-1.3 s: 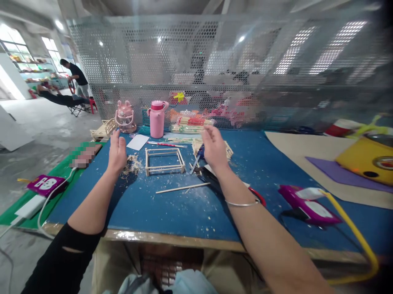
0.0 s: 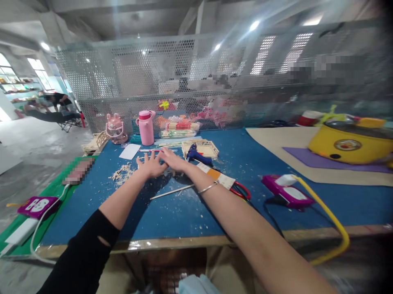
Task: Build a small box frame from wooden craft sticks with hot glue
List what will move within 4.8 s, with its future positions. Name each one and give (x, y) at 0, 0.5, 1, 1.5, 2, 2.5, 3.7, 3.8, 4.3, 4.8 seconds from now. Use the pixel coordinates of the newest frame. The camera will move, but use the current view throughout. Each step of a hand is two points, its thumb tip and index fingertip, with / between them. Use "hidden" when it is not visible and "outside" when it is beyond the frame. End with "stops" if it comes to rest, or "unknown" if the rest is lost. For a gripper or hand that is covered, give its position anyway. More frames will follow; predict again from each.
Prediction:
wooden stick box frame: (156, 164) (157, 166) (155, 164) (158, 165) (156, 165) (153, 146) (139, 151) (143, 153) (145, 152) (142, 153)
sandpaper strip with orange band: (215, 175) (210, 172) (216, 161) (195, 150) (194, 160) (191, 170) (165, 165) stops
left hand: (168, 160)/(161, 151) (143, 185)/(145, 171) (183, 159)/(171, 151) (165, 160)/(153, 152) (147, 177)/(148, 165) (157, 160)/(154, 162) (160, 171)/(160, 174) stops
right hand: (158, 151)/(161, 147) (203, 176)/(210, 174) (210, 159)/(212, 162) (190, 149)/(191, 144) (192, 153)/(191, 151) (186, 158)/(188, 156) (165, 175)/(154, 175) (166, 173)/(156, 176) (166, 174)/(155, 172) (166, 175)/(158, 164)

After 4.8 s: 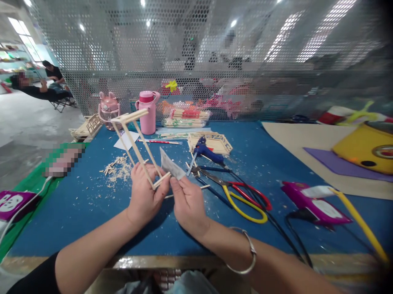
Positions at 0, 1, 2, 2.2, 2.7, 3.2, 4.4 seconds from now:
wooden stick box frame: (140, 149) (139, 149) (140, 149) (146, 154) (159, 162) (152, 165) (151, 163)
sandpaper strip with orange band: (173, 167) (170, 167) (179, 160) (175, 163) (187, 152) (181, 158) (165, 175)
left hand: (165, 175)/(165, 177) (162, 172)/(164, 177) (162, 166)/(162, 168) (160, 166)/(163, 162) (154, 166)/(153, 172) (148, 187)/(148, 183) (160, 181)/(161, 176)
right hand: (172, 180)/(162, 163) (169, 181)/(159, 162) (179, 167)/(166, 171) (176, 173)/(164, 161) (190, 158)/(180, 151) (186, 167)/(183, 171) (163, 182)/(156, 179)

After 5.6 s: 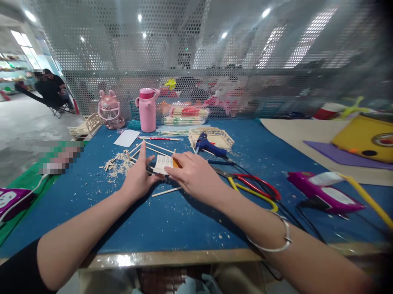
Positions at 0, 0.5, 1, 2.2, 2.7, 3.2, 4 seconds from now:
sandpaper strip with orange band: (169, 164) (163, 162) (162, 161) (174, 162) (163, 165) (172, 169) (175, 162)
left hand: (161, 174)/(142, 141) (160, 172)/(143, 142) (161, 173)/(144, 143) (162, 180)/(160, 173) (163, 180)/(161, 169) (161, 178)/(147, 145) (162, 176)/(158, 172)
right hand: (165, 172)/(164, 169) (165, 173)/(159, 169) (164, 171)/(158, 168) (176, 172)/(167, 171) (168, 175)/(162, 172) (171, 178)/(163, 176) (180, 171)/(170, 169)

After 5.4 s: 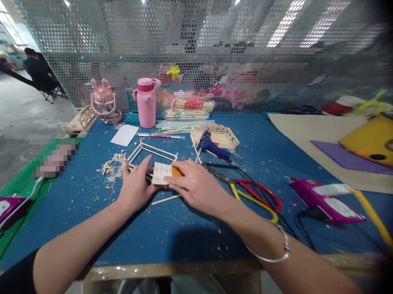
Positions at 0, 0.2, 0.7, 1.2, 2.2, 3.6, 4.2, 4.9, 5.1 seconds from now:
wooden stick box frame: (152, 161) (153, 161) (152, 161) (152, 162) (151, 162) (155, 175) (154, 169) (173, 177) (173, 177)
sandpaper strip with orange band: (168, 173) (166, 172) (168, 177) (163, 174) (165, 174) (212, 144) (209, 142) stops
left hand: (160, 182)/(154, 156) (162, 181)/(153, 156) (159, 180)/(149, 151) (159, 181)/(147, 150) (161, 180)/(148, 149) (154, 160)/(152, 164) (151, 156)/(148, 159) (142, 181)/(161, 174) (155, 182)/(162, 185)
right hand: (172, 185)/(165, 183) (171, 183)/(165, 181) (169, 188)/(162, 186) (172, 185)/(163, 183) (171, 183)/(163, 179) (214, 148)/(207, 139) stops

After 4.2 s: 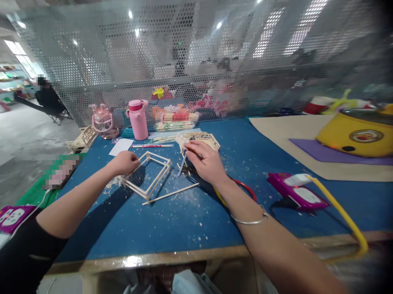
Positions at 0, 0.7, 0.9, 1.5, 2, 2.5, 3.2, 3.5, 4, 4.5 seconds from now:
wooden stick box frame: (146, 175) (162, 180) (163, 180) (141, 172) stops
sandpaper strip with orange band: (185, 146) (183, 145) (185, 146) (183, 151) (180, 152) (178, 153) (186, 153) (184, 155) (172, 170) (171, 173)
long wooden stick: (171, 194) (171, 194) (171, 194) (169, 178) stops
left hand: (141, 162)/(139, 165) (133, 183)/(149, 177) (144, 183)/(151, 186) (140, 183)/(144, 183) (176, 172)/(167, 157) (148, 172)/(140, 156) (164, 174)/(157, 154) (174, 179)/(167, 159) (117, 164)/(116, 153) (138, 182)/(139, 179)
right hand: (187, 152)/(182, 145) (186, 153)/(181, 145) (187, 152)/(183, 145) (182, 155)/(178, 148) (180, 157)/(176, 151) (179, 159)/(175, 152) (185, 163)/(181, 148) (186, 164)/(180, 151) (181, 176)/(169, 167) (179, 179)/(167, 174)

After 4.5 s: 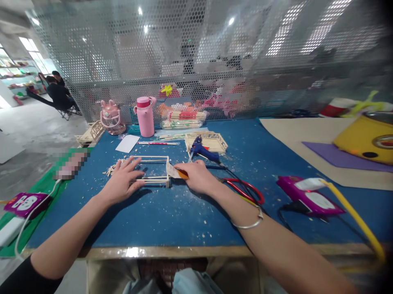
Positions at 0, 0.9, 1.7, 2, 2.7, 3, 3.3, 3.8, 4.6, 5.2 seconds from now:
wooden stick box frame: (147, 171) (143, 171) (141, 170) (146, 168) (147, 168) (145, 156) (148, 152) (152, 157) (154, 167) (150, 150)
sandpaper strip with orange band: (176, 171) (193, 154) (177, 167) (179, 167) (181, 166) (187, 157) (169, 165) (185, 157) (176, 160) (171, 162)
long wooden stick: (157, 177) (157, 177) hidden hidden hidden (175, 166) hidden hidden hidden hidden
left hand: (144, 178)/(144, 175) (169, 157)/(157, 145) (170, 161)/(165, 149) (158, 160)/(153, 145) (144, 165)/(143, 154) (145, 166)/(145, 172) (147, 149)/(150, 152) (148, 157)/(147, 156) (153, 162)/(157, 163) (164, 166)/(165, 166)
right hand: (184, 178)/(173, 172) (189, 158)/(192, 148) (186, 176)/(180, 164) (185, 174)/(182, 167) (181, 171)/(183, 163) (181, 161)/(186, 153) (164, 176)/(167, 168) (176, 164)/(177, 160) (179, 171)/(169, 157) (173, 172)/(161, 163)

